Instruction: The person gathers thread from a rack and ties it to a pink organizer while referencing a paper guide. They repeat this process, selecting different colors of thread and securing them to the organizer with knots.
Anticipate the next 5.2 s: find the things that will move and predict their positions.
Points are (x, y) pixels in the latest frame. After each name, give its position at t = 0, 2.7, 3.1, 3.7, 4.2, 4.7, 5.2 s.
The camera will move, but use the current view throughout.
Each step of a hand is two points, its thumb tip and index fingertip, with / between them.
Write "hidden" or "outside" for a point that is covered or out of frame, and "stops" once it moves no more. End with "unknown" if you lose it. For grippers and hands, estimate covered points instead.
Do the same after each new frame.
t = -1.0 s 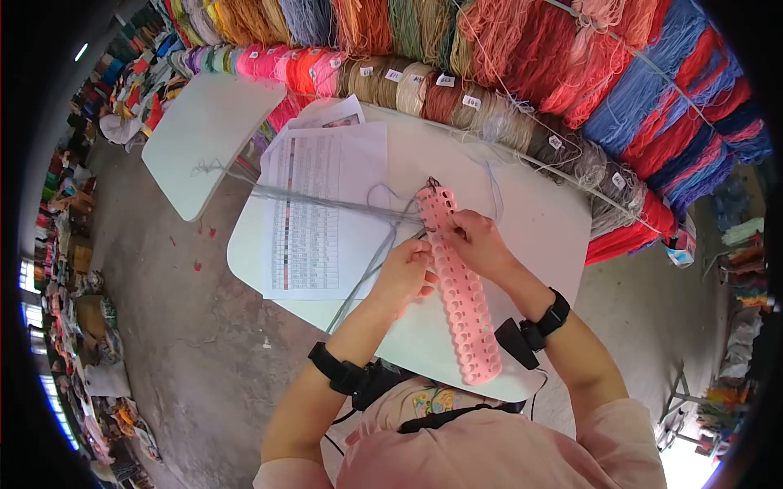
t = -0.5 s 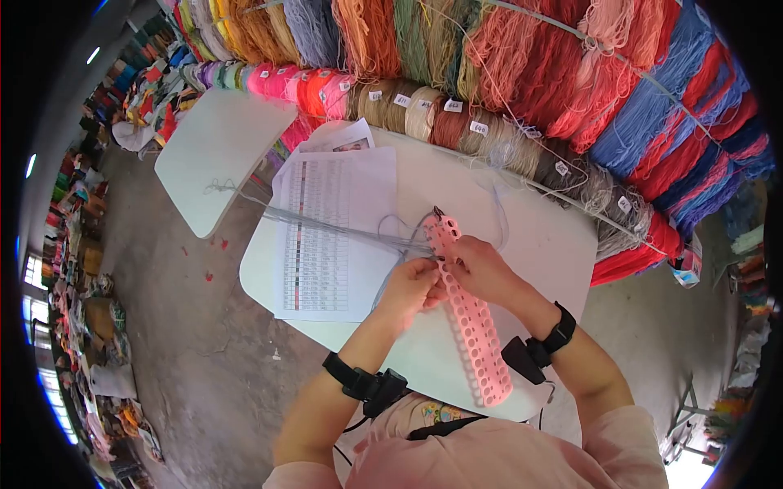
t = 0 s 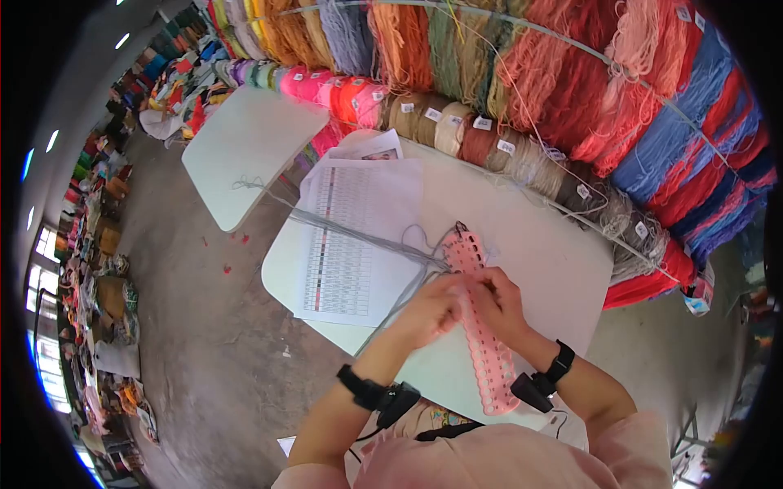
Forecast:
pink thread organizer: (481, 323) (445, 326) stops
gray thread bundle: (385, 247) hidden hidden (389, 225) stops
light purple thread: hidden hidden hidden hidden (197, 296) (159, 246) (255, 256)

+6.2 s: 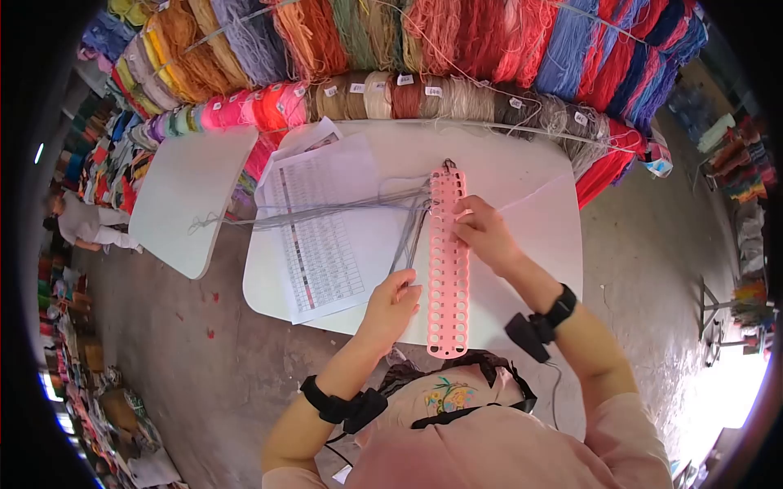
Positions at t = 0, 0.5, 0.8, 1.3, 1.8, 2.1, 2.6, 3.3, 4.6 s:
pink thread organizer: (448, 263) (464, 262) (473, 260) (474, 258) (465, 263) (460, 260) (460, 249) (367, 180) (456, 246)
gray thread bundle: (355, 208) (355, 208) (355, 208) (355, 208) (355, 208) (355, 208) (355, 208) (312, 210) (355, 140)
light purple thread: (495, 210) (510, 208) (513, 202) (512, 199) (490, 206) (476, 214) (330, 254) (278, 261) (353, 165)
left hand: (418, 289)/(416, 275) (432, 244)/(428, 238) (442, 237)/(446, 236) (438, 221)/(443, 227) (429, 240)/(439, 229) (415, 254)/(415, 256) (194, 283)/(190, 276) (328, 288)/(326, 272) (304, 235)/(299, 214)
right hand: (455, 224)/(453, 218) (456, 214)/(457, 214) (454, 218)/(455, 212) (451, 217)/(447, 213) (459, 233)/(454, 222) (451, 248)/(446, 228) (459, 246)/(469, 210) (380, 164)/(390, 153) (473, 243)/(477, 236)

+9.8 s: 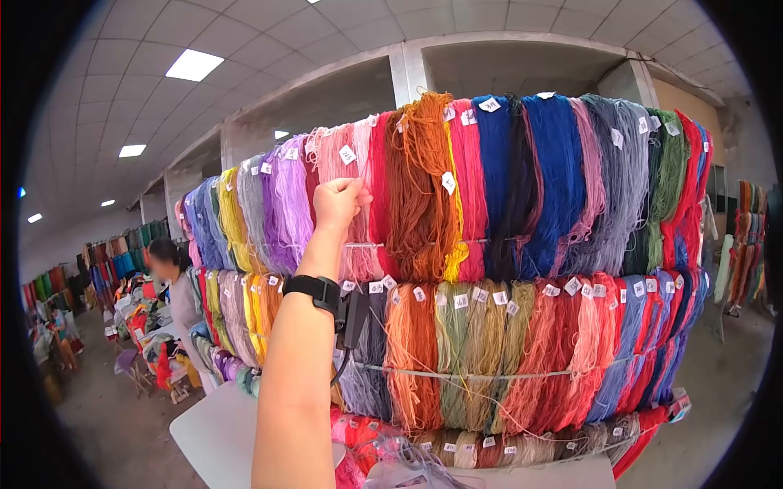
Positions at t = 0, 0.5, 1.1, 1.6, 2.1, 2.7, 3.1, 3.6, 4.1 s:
red thread: hidden hidden outside outside (678, 434) outside outside outside outside

